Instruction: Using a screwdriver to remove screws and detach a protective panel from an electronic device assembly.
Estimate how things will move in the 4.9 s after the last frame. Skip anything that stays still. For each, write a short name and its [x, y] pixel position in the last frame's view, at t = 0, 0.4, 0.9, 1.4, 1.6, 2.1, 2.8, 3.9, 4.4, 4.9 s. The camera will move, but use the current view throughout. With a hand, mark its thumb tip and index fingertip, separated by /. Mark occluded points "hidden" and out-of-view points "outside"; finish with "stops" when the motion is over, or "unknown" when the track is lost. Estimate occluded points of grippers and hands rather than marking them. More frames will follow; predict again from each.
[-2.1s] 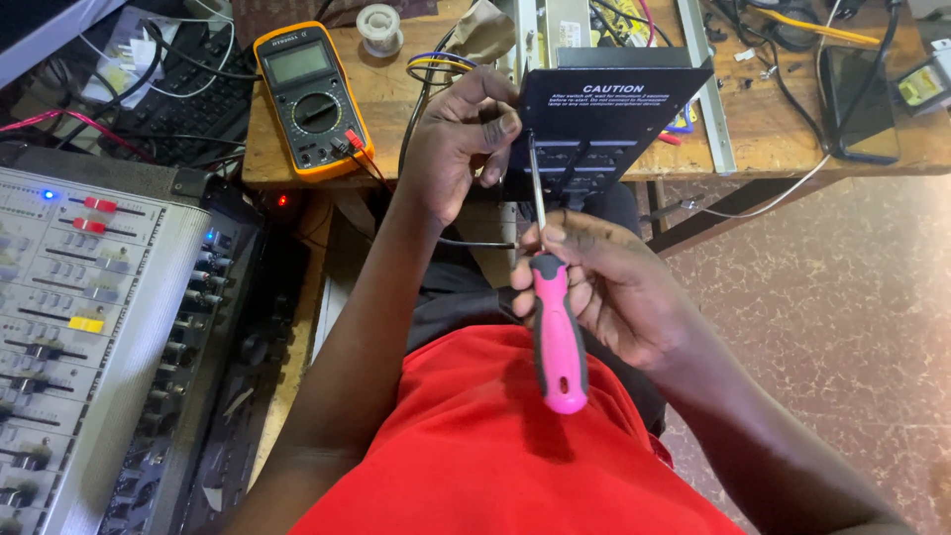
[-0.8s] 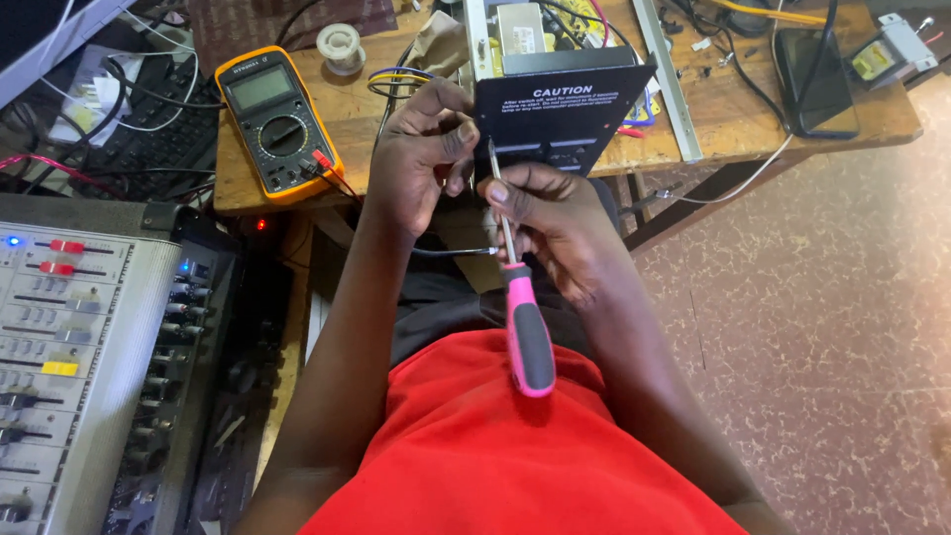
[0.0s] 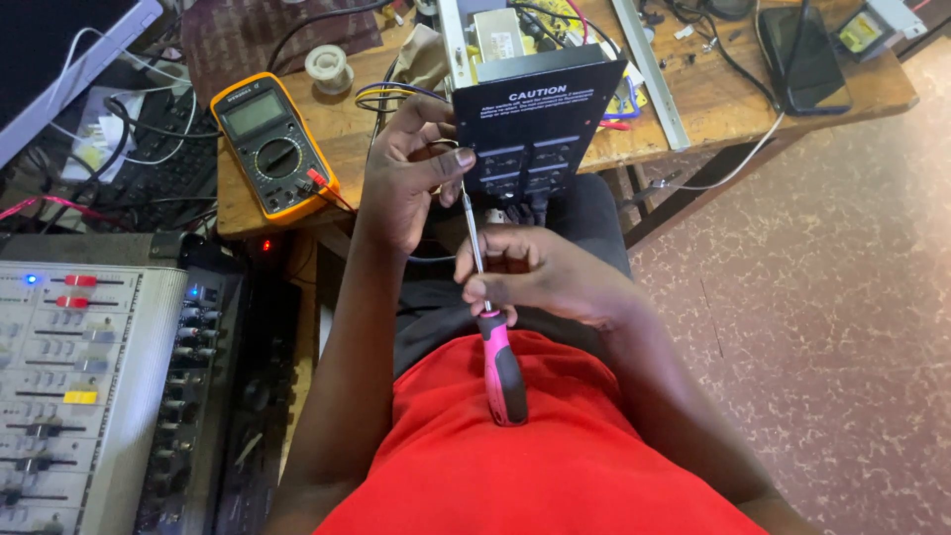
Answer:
pink and grey screwdriver: [493, 327] [493, 297] [489, 297] [508, 297] [490, 302] [483, 299] [492, 297] [481, 299] [476, 298] [469, 297]
open device chassis with black caution panel: [528, 110] [530, 110] [527, 109] [526, 107] [524, 108] [529, 106] [529, 100] [526, 89] stops
left hand: [475, 157]/[453, 131] [474, 158]/[457, 130] [468, 159]/[453, 136] [464, 159]/[451, 136] [461, 156]/[451, 134] [466, 155]/[453, 121] [463, 157]/[451, 123] [463, 88]/[467, 97] [464, 86]/[470, 99] [462, 93]/[469, 102]
right hand: [467, 289]/[461, 279] [486, 253]/[465, 267] [480, 243]/[449, 258] [487, 220]/[486, 241] [485, 216]/[463, 235] [480, 204]/[461, 217] [476, 203]/[459, 214] [474, 193]/[455, 193] [474, 181]/[460, 186] [474, 171]/[457, 177]

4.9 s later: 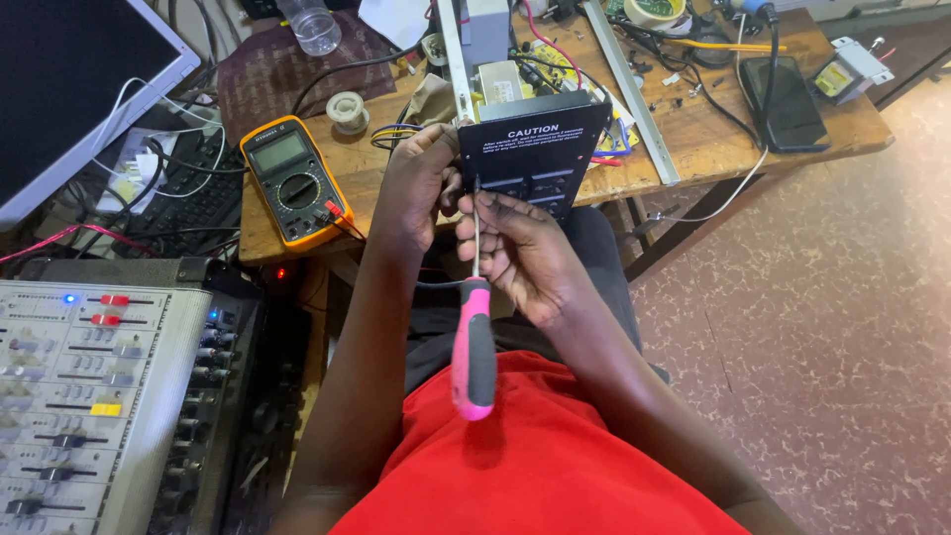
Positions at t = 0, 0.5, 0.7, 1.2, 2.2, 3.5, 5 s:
pink and grey screwdriver: [475, 315] [471, 314] [460, 315] [449, 315] [445, 312] [476, 317] [485, 317]
left hand: [469, 134]/[475, 142] [468, 130]/[472, 140] [468, 133]/[472, 140] [468, 133]/[472, 140] [465, 133]/[470, 138] [488, 332]/[509, 356] [479, 340]/[520, 328]
right hand: [480, 201]/[464, 206] [479, 199]/[463, 202] [474, 202]/[462, 206] [472, 201]/[458, 206] [472, 199]/[456, 203] [482, 199]/[462, 199] [472, 226]/[456, 227]

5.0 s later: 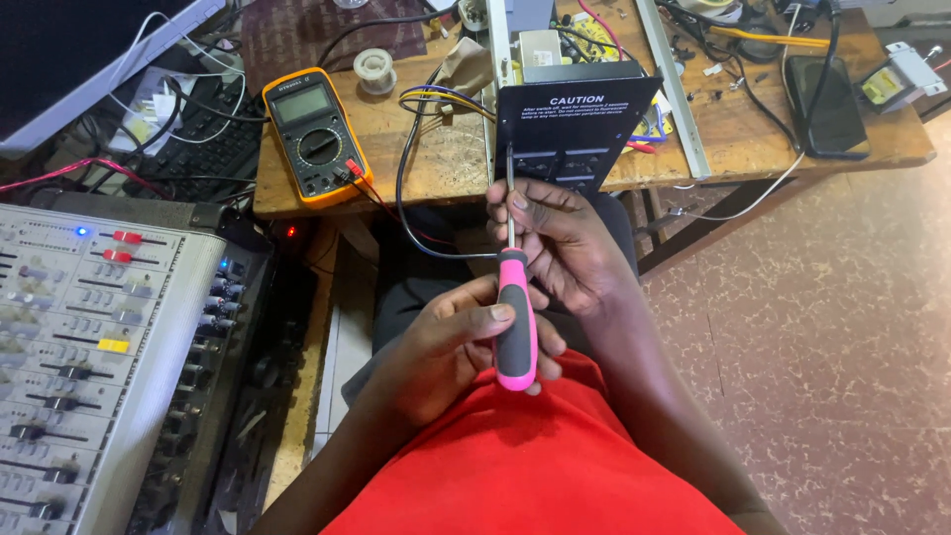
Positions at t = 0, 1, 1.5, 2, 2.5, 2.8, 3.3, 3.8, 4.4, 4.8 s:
pink and grey screwdriver: [514, 288] [524, 294] [526, 296] [516, 295] [518, 296] [514, 292] [518, 291] [520, 294] [531, 293] [619, 302]
left hand: [514, 307]/[550, 302] [543, 291]/[541, 280] [479, 203]/[478, 204] [500, 21]/[515, 23] [503, 21]/[514, 25] [504, 18]/[514, 21] [495, 22]/[526, 34] [501, 36]/[524, 49] [498, 30]/[527, 46] [499, 87]/[467, 69]
right hand: [508, 194]/[489, 195] [508, 182]/[496, 199] [503, 184]/[486, 198] [509, 175]/[489, 195] [522, 193]/[491, 188] [513, 193]/[496, 192] [512, 190]/[495, 188] [515, 190]/[495, 188] [516, 188]/[499, 191] [610, 220]/[598, 221]

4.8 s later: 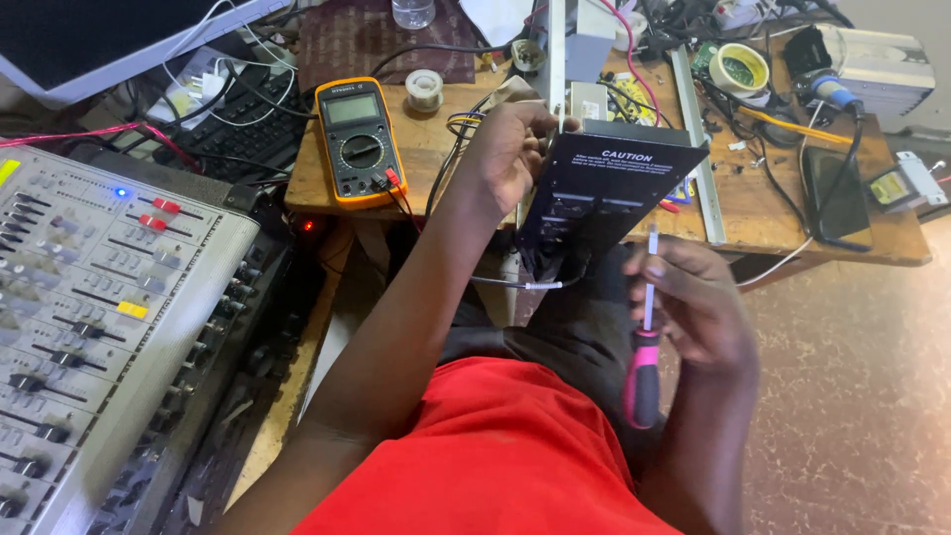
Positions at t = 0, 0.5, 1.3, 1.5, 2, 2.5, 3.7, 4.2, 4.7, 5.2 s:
pink and grey screwdriver: [645, 348] [735, 275] [744, 139] [775, 144] stops
open device chassis with black caution panel: [609, 146] [615, 152] [649, 77] [658, 58] [658, 49] [634, 61] outside stops
long grey metal rail: [697, 141] [697, 141] [697, 141] [697, 141] [693, 127] [761, 109] [655, 76] [661, 66] [657, 61] outside
left hand: [558, 129]/[532, 108] [574, 125]/[551, 113] [579, 106]/[589, 96] [586, 100]/[595, 94] [590, 92]/[597, 93] [576, 100]/[584, 104] [681, 2]/outside [665, 12]/outside [664, 1]/outside outside
right hand: [645, 269]/[631, 268] [744, 179]/[733, 189] [750, 137]/[756, 120] [787, 149]/[770, 146] [727, 193]/[719, 186] [784, 169]/[784, 163] [718, 86]/[709, 85] [735, 56]/[731, 41] [728, 16]/[708, 11] outside

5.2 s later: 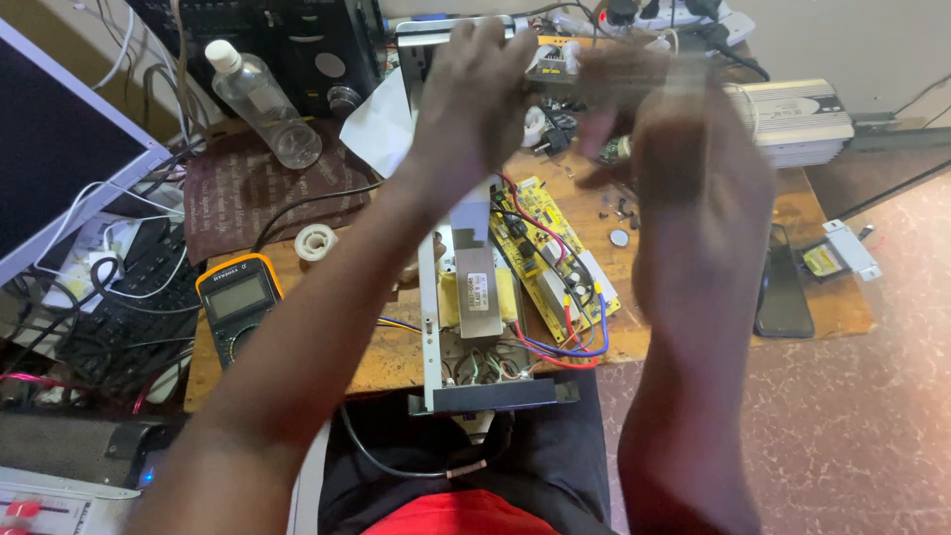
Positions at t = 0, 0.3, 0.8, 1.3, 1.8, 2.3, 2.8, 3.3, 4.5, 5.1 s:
open device chassis with black caution panel: [475, 267] [475, 267] [474, 255] [474, 255] [468, 250] [467, 256] [471, 251] [472, 252] [477, 270] [483, 308]
long grey metal rail: [609, 67] [536, 7] outside outside [392, 154] [365, 190] outside outside [520, 239] [533, 245]
left hand: [523, 89]/[524, 51] [527, 57]/[526, 52] [513, 40]/[510, 28] [507, 46]/[514, 27] [510, 97]/[520, 88] [477, 102]/[500, 100] [495, 47]/[510, 53] [501, 42]/[504, 41] [534, 389]/[536, 397] [567, 364]/[571, 365]
right hand: [684, 103]/[586, 124] outside [503, 80]/[512, 34] [494, 75]/[502, 51] [492, 70]/[504, 67] [502, 89]/[511, 62] [500, 70]/[508, 70] [498, 74]/[506, 67] [532, 310]/[525, 292] [594, 355]/[594, 310]

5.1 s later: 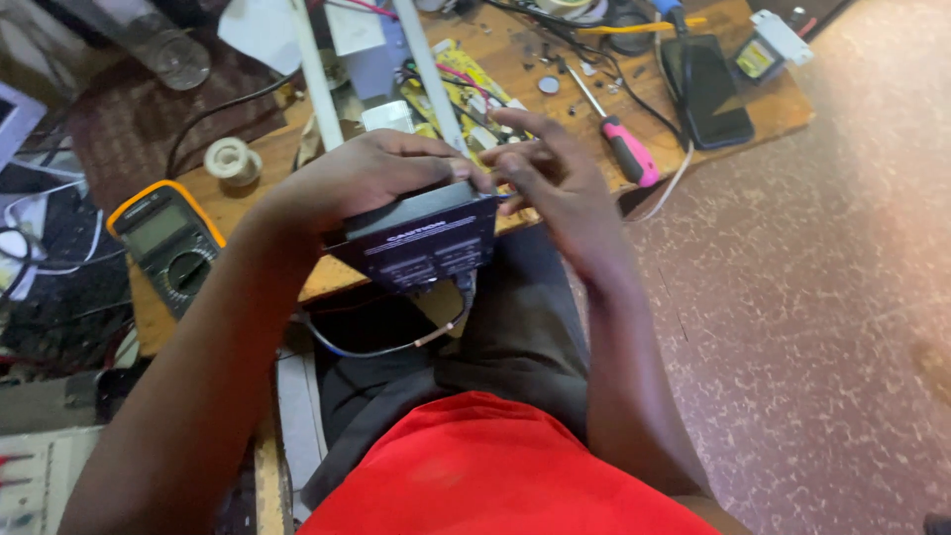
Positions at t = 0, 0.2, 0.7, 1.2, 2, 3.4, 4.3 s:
open device chassis with black caution panel: [395, 156] [401, 146] [405, 106] [398, 80] [388, 143] [417, 228] [418, 225]
long grey metal rail: [428, 71] [442, 77] [442, 62] [432, 35] [425, 84] [441, 138] [440, 135]
left hand: [474, 166]/[485, 174] [471, 166]/[487, 177] [462, 168]/[481, 188] [466, 148]/[477, 193] [464, 164]/[446, 200] [446, 209]/[429, 214] [441, 202]/[414, 210]
right hand: [504, 156]/[499, 115] [622, 154]/[611, 139] [586, 163]/[585, 142] [604, 60]/[595, 48] [528, 252]/[530, 237] [485, 263]/[520, 259] [485, 271]/[518, 263]

